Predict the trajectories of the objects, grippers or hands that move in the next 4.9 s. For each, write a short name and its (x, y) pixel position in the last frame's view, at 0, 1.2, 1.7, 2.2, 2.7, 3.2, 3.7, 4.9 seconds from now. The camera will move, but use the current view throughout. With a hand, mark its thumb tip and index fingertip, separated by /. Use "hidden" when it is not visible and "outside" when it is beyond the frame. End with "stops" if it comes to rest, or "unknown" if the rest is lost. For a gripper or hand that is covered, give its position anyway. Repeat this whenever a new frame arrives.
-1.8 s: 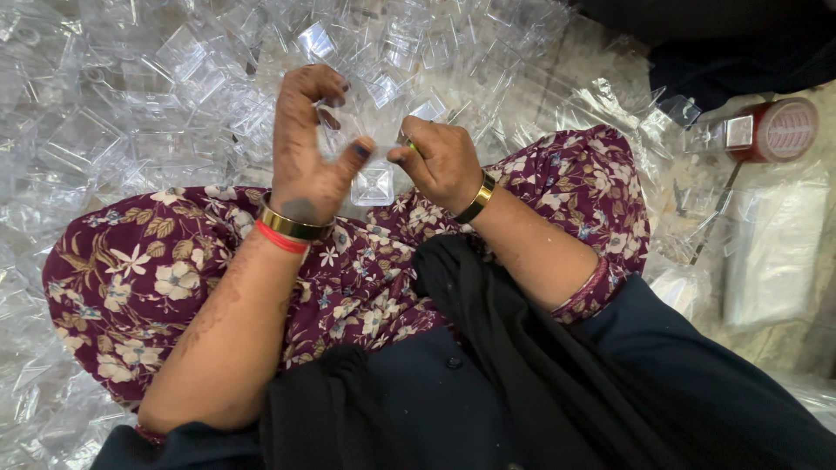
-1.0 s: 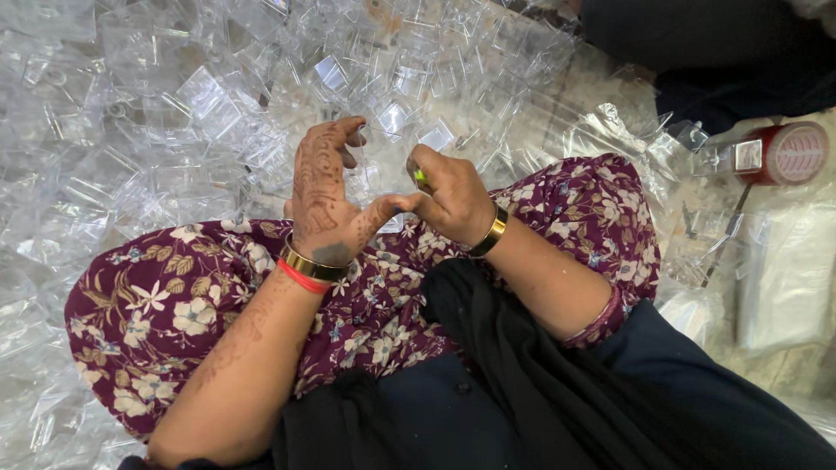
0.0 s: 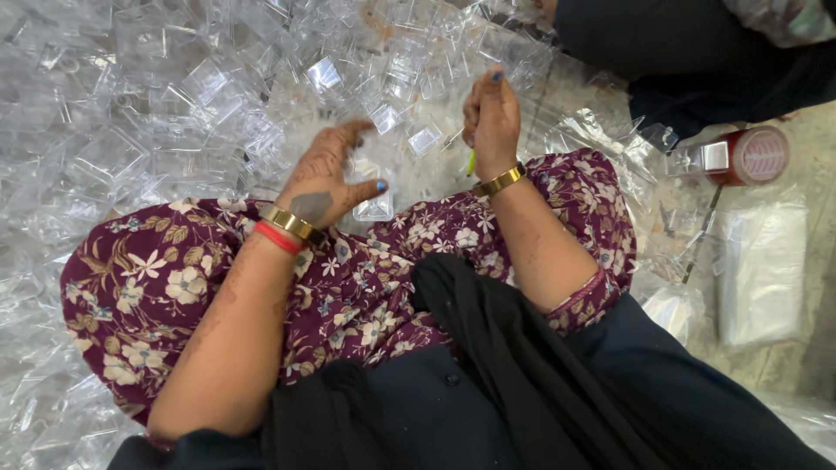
lime green utility knife: (472, 159) (442, 126) (449, 116) (452, 122) (417, 110) (411, 104) (414, 120) (417, 138)
clear plastic box: hidden (414, 110) (401, 104) (392, 121) (382, 111) (383, 136) (380, 144) (373, 138)
left hand: (386, 189)/(368, 121) (377, 217)/(388, 159) (365, 212)/(400, 172) (382, 169)/(364, 105) (388, 136)/(357, 75) (339, 67)/(388, 131) (336, 63)/(387, 140) (333, 67)/(370, 124)
right hand: (481, 70)/(466, 91) (399, 131)/(428, 86) (406, 121)/(431, 76) (423, 107)/(414, 96) (423, 86)/(395, 94) (428, 159)/(407, 109) (416, 180)/(417, 125) (397, 161)/(416, 134)

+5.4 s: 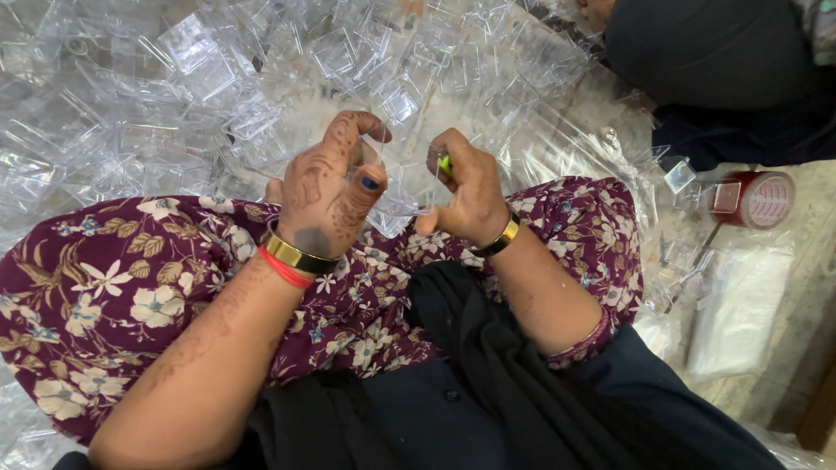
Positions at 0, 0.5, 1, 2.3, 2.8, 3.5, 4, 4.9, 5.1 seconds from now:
lime green utility knife: (444, 163) (436, 175) (464, 159) (444, 166) (441, 183) hidden hidden (463, 180) (466, 181)
clear plastic box: (396, 176) (389, 159) (415, 174) (401, 170) (394, 161) (364, 146) (487, 79) hidden hidden
left hand: (380, 169)/(379, 131) (388, 175)/(360, 112) (415, 209)/(377, 131) (423, 220)/(388, 120) (423, 213)/(379, 116) (341, 121)/(338, 102) (406, 231)/(395, 157) (358, 267)/(370, 212) (356, 267)/(371, 220)
right hand: (420, 226)/(438, 163) (409, 193)/(436, 175) (453, 167)/(450, 164) (425, 214)/(440, 162) (416, 192)/(439, 179) (473, 137)/(458, 154) (480, 94)/(463, 107) (457, 191)/(491, 152) (458, 196)/(481, 160)

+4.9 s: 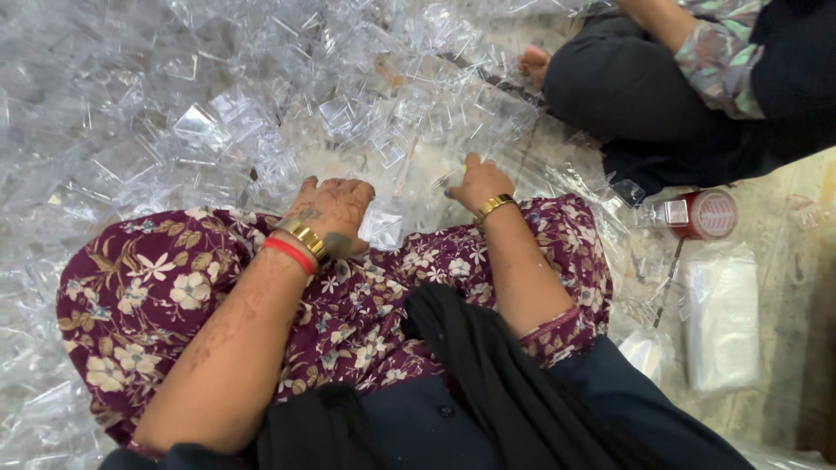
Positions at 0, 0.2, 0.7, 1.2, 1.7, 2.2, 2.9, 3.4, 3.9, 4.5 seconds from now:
lime green utility knife: (448, 180) (451, 180) (467, 170) (453, 177) (471, 141) (432, 137) (432, 164) (429, 144) (439, 162) (444, 146)
clear plastic box: hidden hidden hidden (415, 190) (402, 156) (401, 160) (391, 157) (390, 142) (390, 133) (404, 155)
left hand: (360, 247)/(369, 199) (358, 247)/(370, 206) (383, 265)/(379, 190) (412, 229)/(401, 142) (411, 193)/(392, 116) (381, 129)/(410, 134) (380, 140)/(395, 124) (408, 174)/(379, 99) (395, 144)/(375, 96) (403, 165)/(390, 122)
right hand: (444, 189)/(469, 156) (445, 193)/(462, 163) (464, 168)/(464, 162) (428, 165)/(423, 155) (442, 132)/(439, 127) (440, 199)/(422, 136) (412, 184)/(432, 163) (413, 182)/(429, 149) (419, 158)/(435, 164) (430, 146)/(436, 154)

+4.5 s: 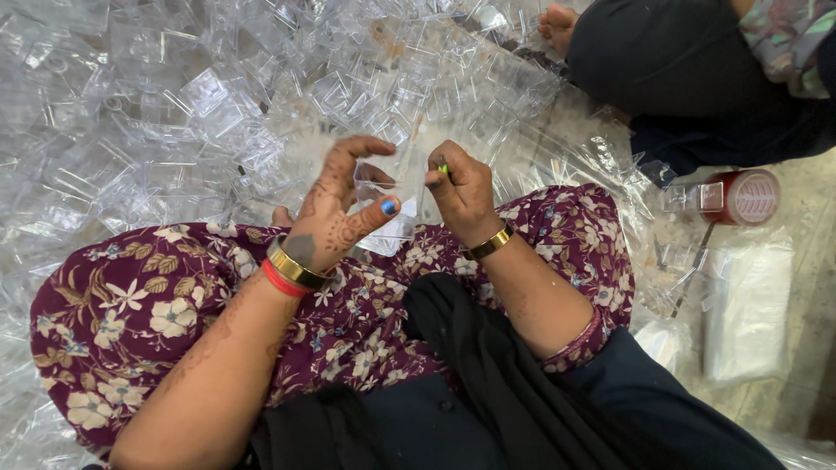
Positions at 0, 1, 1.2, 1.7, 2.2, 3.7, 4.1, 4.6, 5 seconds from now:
lime green utility knife: (443, 170) (422, 183) (424, 184) (425, 179) (414, 171) (421, 171) (381, 204) stops
clear plastic box: (396, 187) (378, 190) (378, 187) (367, 167) (359, 161) (342, 155) (330, 152) (346, 174) (341, 175)
left hand: (393, 209)/(378, 151) (333, 160)/(367, 157) (334, 157)/(367, 153) (335, 151)/(350, 138) (299, 139)/(333, 134) (307, 145)/(314, 118) (290, 135)/(323, 96) (315, 136)/(348, 125) (295, 126)/(344, 126)
right hand: (426, 175)/(435, 174) (390, 220)/(405, 167) (391, 214)/(403, 163) (392, 196)/(398, 148) (412, 175)/(399, 164) (409, 184)/(394, 163) (389, 207)/(375, 194) (390, 214)/(382, 204) (389, 214)/(377, 202)

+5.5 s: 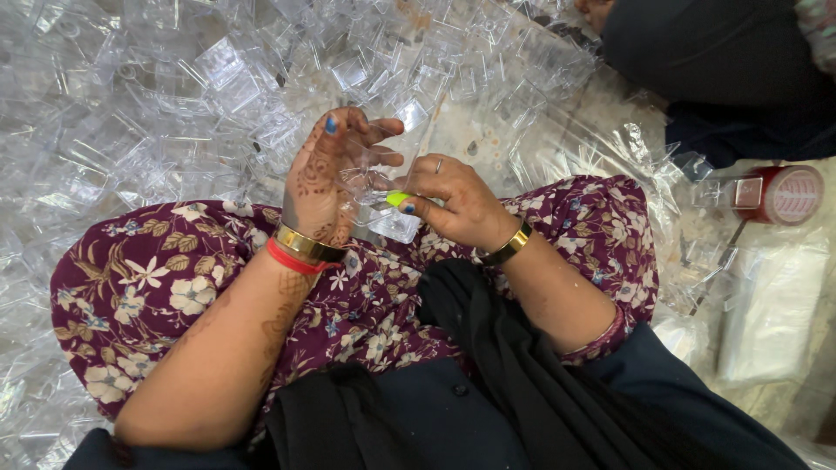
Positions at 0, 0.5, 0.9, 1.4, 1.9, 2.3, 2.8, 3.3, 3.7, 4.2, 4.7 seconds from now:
lime green utility knife: (398, 200) (405, 181) (402, 183) (413, 219) (424, 163) (430, 172) (439, 170) (459, 175) (450, 179) (447, 184) (442, 191)
clear plastic box: (362, 167) (354, 157) (353, 158) (372, 178) (357, 146) (371, 140) (375, 143) (400, 136) (404, 149) (419, 173) (436, 190)
left hand: (328, 121)/(362, 123) (307, 110)/(349, 122) (317, 114)/(352, 121) (341, 126)/(369, 129) (326, 125)/(333, 115) (363, 154)/(343, 130) (364, 150)/(349, 127) (394, 166)/(369, 95) (388, 179)/(370, 86) (404, 199)/(394, 98) (427, 231)/(418, 125)
right hand: (403, 208)/(394, 192) (403, 190)/(404, 170) (403, 186)/(406, 178) (415, 211)/(431, 228) (432, 168)/(415, 172) (414, 199)/(419, 176) (413, 175)/(426, 159) (465, 142)/(439, 146) (448, 152)/(431, 142) (428, 163)/(421, 145) (430, 161)/(404, 150)

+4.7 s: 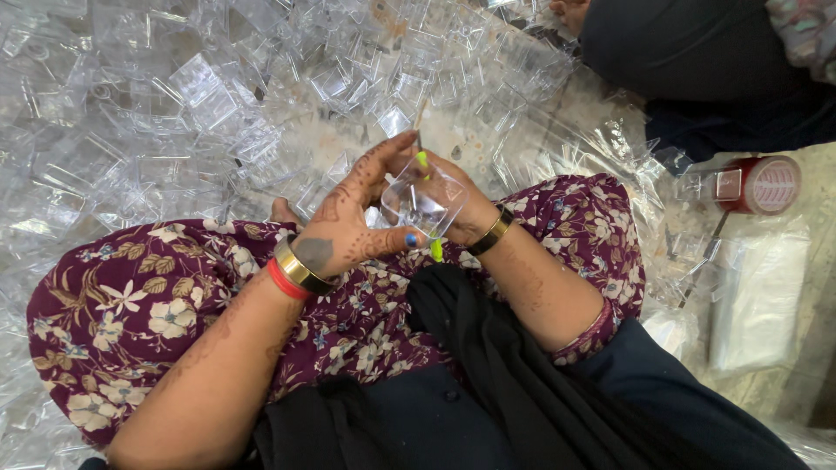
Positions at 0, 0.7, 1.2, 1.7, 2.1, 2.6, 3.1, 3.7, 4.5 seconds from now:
lime green utility knife: (428, 198) (415, 181) (411, 188) (361, 208) (356, 207) (389, 164) (385, 178) (380, 176) (422, 168)
clear plastic box: (422, 198) (353, 156) (352, 159) (301, 185) (306, 189) (322, 141) (339, 134) (341, 143) (362, 154)
left hand: (414, 241)/(401, 135) (359, 200)/(325, 117) (363, 198)/(324, 115) (297, 173)/(255, 124) (276, 163)/(274, 120) (251, 113)/(303, 74) (285, 93)/(343, 69) (308, 97)/(354, 77) (305, 128)/(356, 96)
right hand: (414, 170)/(389, 159) (389, 209)/(404, 172) (382, 198)/(408, 188) (342, 212)/(336, 174) (344, 212)/(339, 185) (392, 175)/(371, 142) (382, 192)/(379, 168) (378, 187)/(380, 169) (395, 180)/(407, 133)

